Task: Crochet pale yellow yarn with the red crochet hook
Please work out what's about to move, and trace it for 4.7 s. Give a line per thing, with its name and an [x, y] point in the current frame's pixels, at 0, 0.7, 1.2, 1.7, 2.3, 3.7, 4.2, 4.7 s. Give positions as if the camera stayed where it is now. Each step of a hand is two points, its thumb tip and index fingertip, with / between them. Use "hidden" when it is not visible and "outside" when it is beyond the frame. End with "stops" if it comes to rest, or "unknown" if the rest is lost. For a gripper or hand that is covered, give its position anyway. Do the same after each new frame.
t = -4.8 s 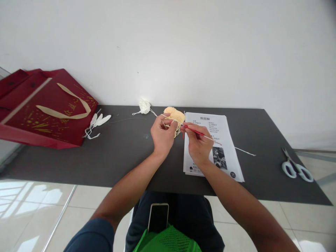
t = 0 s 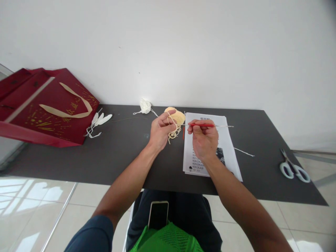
red crochet hook: [205, 125] [202, 125] [197, 123] [197, 124] [194, 126] [200, 127] [201, 134] [187, 130]
printed pattern sheets: [212, 146] [212, 146] [212, 146] [212, 146] [212, 146] [209, 146] [204, 141] [190, 135]
small pale yellow crochet piece: [176, 127] [173, 129] [179, 124] [181, 123] [180, 127] [189, 133] [190, 136] [175, 132]
left hand: [178, 126]/[176, 112] [173, 130]/[179, 120] [181, 125]/[181, 122] [184, 123]/[182, 117] [182, 126]/[182, 122] [192, 131]/[190, 128] [189, 135]/[192, 133] [177, 132]/[178, 131]
right hand: [194, 125]/[198, 124] [194, 125]/[197, 125] [192, 122]/[192, 122] [191, 121]/[191, 122] [185, 123]/[186, 125] [193, 139]/[200, 131] [196, 139]/[201, 132] [201, 133]/[213, 123]

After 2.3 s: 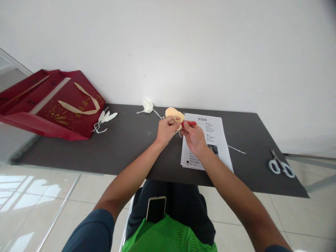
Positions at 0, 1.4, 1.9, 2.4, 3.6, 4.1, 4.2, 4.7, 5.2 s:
red crochet hook: [191, 123] [197, 125] [198, 132] [185, 128] [148, 124] [124, 126] [119, 126] [108, 129] [103, 132]
printed pattern sheets: [206, 141] [205, 144] [201, 139] [188, 134] [155, 134] [130, 136] [127, 136] [115, 139] [107, 143]
small pale yellow crochet piece: [178, 125] [186, 130] [187, 133] [174, 129] [141, 130] [120, 132] [117, 133] [108, 136] [102, 137]
left hand: [181, 124]/[181, 120] [189, 129]/[187, 126] [187, 133]/[190, 131] [176, 129]/[177, 128] [142, 128]/[143, 127] [120, 131]/[122, 130] [117, 131]/[119, 131] [108, 135]/[110, 133] [102, 138]/[106, 135]
right hand: [183, 121]/[184, 123] [191, 137]/[197, 130] [193, 137]/[198, 130] [198, 131]/[209, 123] [175, 125]/[174, 120] [152, 124]/[155, 114] [149, 124]/[152, 113] [138, 129]/[138, 118] [117, 127]/[113, 122]

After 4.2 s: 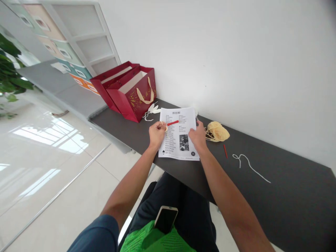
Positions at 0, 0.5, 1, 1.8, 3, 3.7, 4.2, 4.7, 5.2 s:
red crochet hook: [173, 122] [151, 117] [139, 115] [145, 107] [149, 112] stops
printed pattern sheets: [178, 134] [164, 131] [155, 130] [162, 129] stops
small pale yellow crochet piece: [165, 127] [151, 124] [143, 121] hidden hidden hidden hidden hidden hidden
left hand: [165, 126]/[167, 126] [155, 126]/[157, 124] [150, 126]/[153, 125] [151, 118]/[152, 118] [148, 113]/[151, 115] [148, 115]/[151, 117] [149, 114]/[151, 118] stops
right hand: [192, 129]/[197, 121] [180, 130]/[183, 121] [164, 122]/[162, 116] [162, 123]/[160, 121] [159, 104]/[157, 102] [153, 102]/[153, 105] [152, 101]/[152, 106] [151, 101]/[153, 107] [150, 102]/[151, 107]

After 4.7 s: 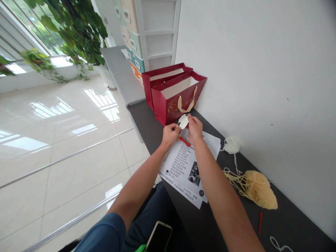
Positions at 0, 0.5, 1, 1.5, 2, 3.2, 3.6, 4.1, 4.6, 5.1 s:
right hand: [189, 114]/[187, 120] [186, 115]/[185, 119] [182, 121]/[182, 123] [179, 124]/[180, 126] [180, 121]/[180, 125] [182, 121]/[182, 125] [185, 118]/[184, 123] [187, 118]/[186, 120] [184, 117]/[182, 120] [180, 118]/[179, 121]

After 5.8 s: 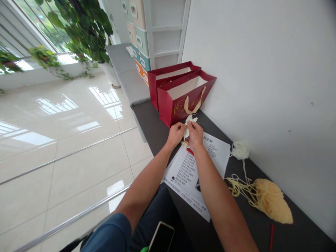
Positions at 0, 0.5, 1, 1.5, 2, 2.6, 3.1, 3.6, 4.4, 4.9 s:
left hand: [186, 125]/[185, 130] [187, 124]/[184, 131] [187, 128]/[186, 130] [184, 124]/[183, 130] [181, 125]/[181, 129] [183, 125]/[183, 131] [187, 132]/[183, 135] [184, 130]/[182, 134] [182, 133]/[183, 135] [181, 129]/[182, 133]
right hand: [189, 121]/[187, 125] [190, 120]/[189, 125] [191, 120]/[190, 125] [186, 123]/[187, 127] [183, 123]/[185, 127] [184, 118]/[187, 124] [185, 117]/[187, 123] [185, 115]/[186, 121] [181, 116]/[185, 121] [186, 116]/[187, 121]

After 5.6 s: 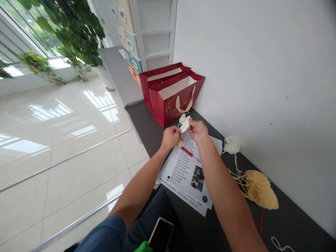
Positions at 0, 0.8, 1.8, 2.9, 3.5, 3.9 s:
red crochet hook: [187, 151] [187, 151] [187, 151] [195, 146] [195, 146] [197, 150]
printed pattern sheets: [190, 170] [190, 170] [191, 167] [204, 159] [199, 161] [202, 163]
left hand: [180, 130]/[180, 134] [183, 128]/[183, 128] [187, 140]/[188, 136] [193, 134]/[191, 137] [193, 135]/[192, 135] [194, 137]/[194, 137]
right hand: [186, 116]/[191, 123] [190, 136]/[189, 135] [203, 141]/[207, 132] [218, 148]/[224, 133] [211, 152]/[206, 144] unknown

